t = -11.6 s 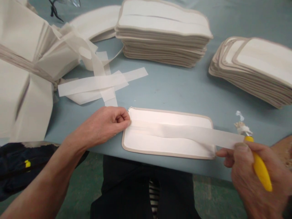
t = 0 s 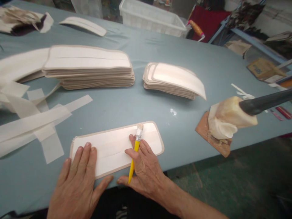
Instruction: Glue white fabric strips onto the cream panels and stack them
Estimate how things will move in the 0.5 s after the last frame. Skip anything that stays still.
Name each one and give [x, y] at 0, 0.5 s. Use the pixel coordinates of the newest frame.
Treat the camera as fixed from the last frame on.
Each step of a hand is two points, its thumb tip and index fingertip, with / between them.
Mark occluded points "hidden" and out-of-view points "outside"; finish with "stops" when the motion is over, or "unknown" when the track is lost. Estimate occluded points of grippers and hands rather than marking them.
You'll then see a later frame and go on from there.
yellow-handled glue brush: [136, 152] [149, 151]
right hand: [116, 183]/[125, 154] [125, 179]/[137, 152]

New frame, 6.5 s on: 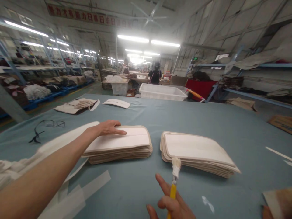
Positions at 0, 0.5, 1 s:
tall stack of cream panels: [119, 144] [117, 144] [115, 148]
left hand: [124, 132]/[120, 128] [129, 137]/[121, 133] [128, 138]/[124, 133]

